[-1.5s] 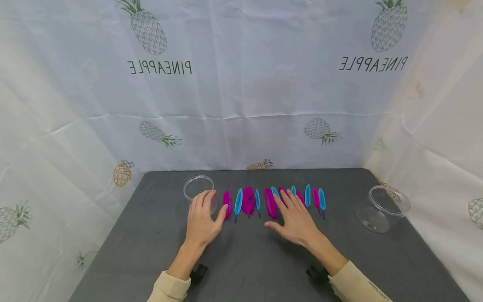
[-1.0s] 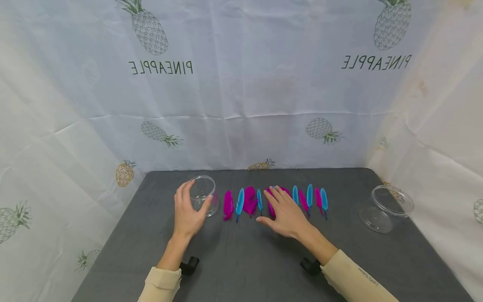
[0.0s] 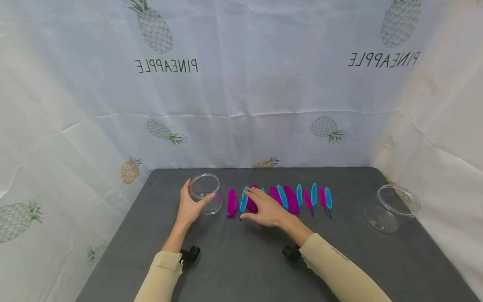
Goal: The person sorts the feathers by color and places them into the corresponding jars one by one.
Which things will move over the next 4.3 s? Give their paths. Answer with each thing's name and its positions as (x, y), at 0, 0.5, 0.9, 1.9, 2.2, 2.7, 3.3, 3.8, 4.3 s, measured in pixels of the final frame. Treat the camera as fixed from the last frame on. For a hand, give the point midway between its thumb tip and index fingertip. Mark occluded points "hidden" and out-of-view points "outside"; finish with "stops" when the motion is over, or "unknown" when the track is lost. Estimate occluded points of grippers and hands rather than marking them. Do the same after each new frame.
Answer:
clear plastic jar: (207, 194) (206, 194) (206, 196) (207, 199) (207, 200) (209, 202) (212, 208) (214, 211) (217, 214)
magenta feather: (232, 203) (232, 203) (232, 203) (231, 205) (233, 201) (237, 198) (245, 191) (247, 184) (243, 182)
left hand: (199, 188) (201, 187) (202, 189) (201, 192) (201, 193) (203, 197) (206, 203) (209, 205) (213, 208)
right hand: (242, 206) (233, 209) (230, 212) (228, 212) (230, 209) (234, 202) (242, 195) (248, 187) (242, 185)

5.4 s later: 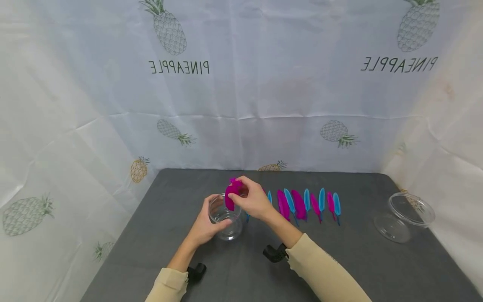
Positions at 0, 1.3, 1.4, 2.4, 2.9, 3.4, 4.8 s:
magenta feather: (232, 192) (227, 219) stops
right hand: (228, 192) (226, 198) (228, 197) (249, 200) (256, 203) (257, 209) (257, 216)

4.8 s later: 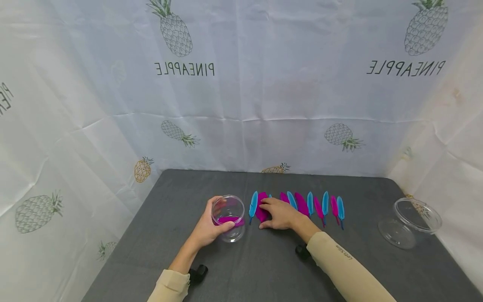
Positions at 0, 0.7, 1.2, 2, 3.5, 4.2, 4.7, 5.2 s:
broad magenta feather: (263, 206) (263, 206) (263, 206) (262, 207) (264, 203) (264, 202) (260, 200) (255, 192)
right hand: (260, 219) (260, 218) (260, 218) (258, 218) (261, 204) (267, 189) (266, 184) (264, 175)

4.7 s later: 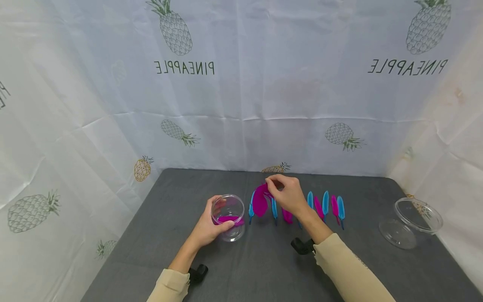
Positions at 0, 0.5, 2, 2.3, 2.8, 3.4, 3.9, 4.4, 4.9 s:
broad magenta feather: (260, 200) (255, 192) (229, 214) (229, 219) stops
right hand: (266, 184) (264, 175) (229, 198) (225, 203) (227, 200) (239, 199) (255, 200) (269, 206) (279, 213)

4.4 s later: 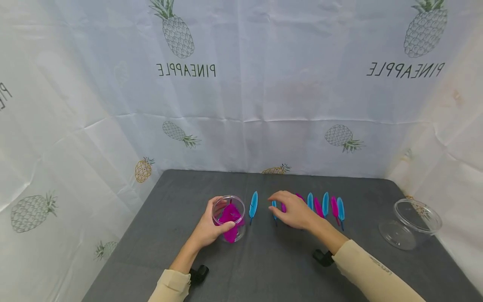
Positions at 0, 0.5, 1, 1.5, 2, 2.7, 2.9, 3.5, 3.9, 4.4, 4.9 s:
magenta feather: (285, 206) (285, 206) (285, 206) (285, 206) (286, 208) (283, 204) (283, 205) (280, 203) (275, 200) (268, 196) (260, 192)
right hand: (270, 207) (280, 214) (287, 219) (287, 220) (286, 221) (281, 214) (281, 209) (279, 199) (274, 194) (266, 190) (258, 185)

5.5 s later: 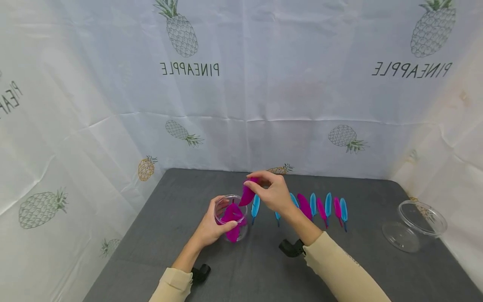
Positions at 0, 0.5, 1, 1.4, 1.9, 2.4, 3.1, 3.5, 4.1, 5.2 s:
magenta feather: (248, 192) (239, 203) (235, 212) (238, 226) stops
right hand: (247, 184) (235, 192) (230, 202) (229, 205) (236, 199) (246, 203) (263, 216) (276, 218) (296, 215) (306, 214)

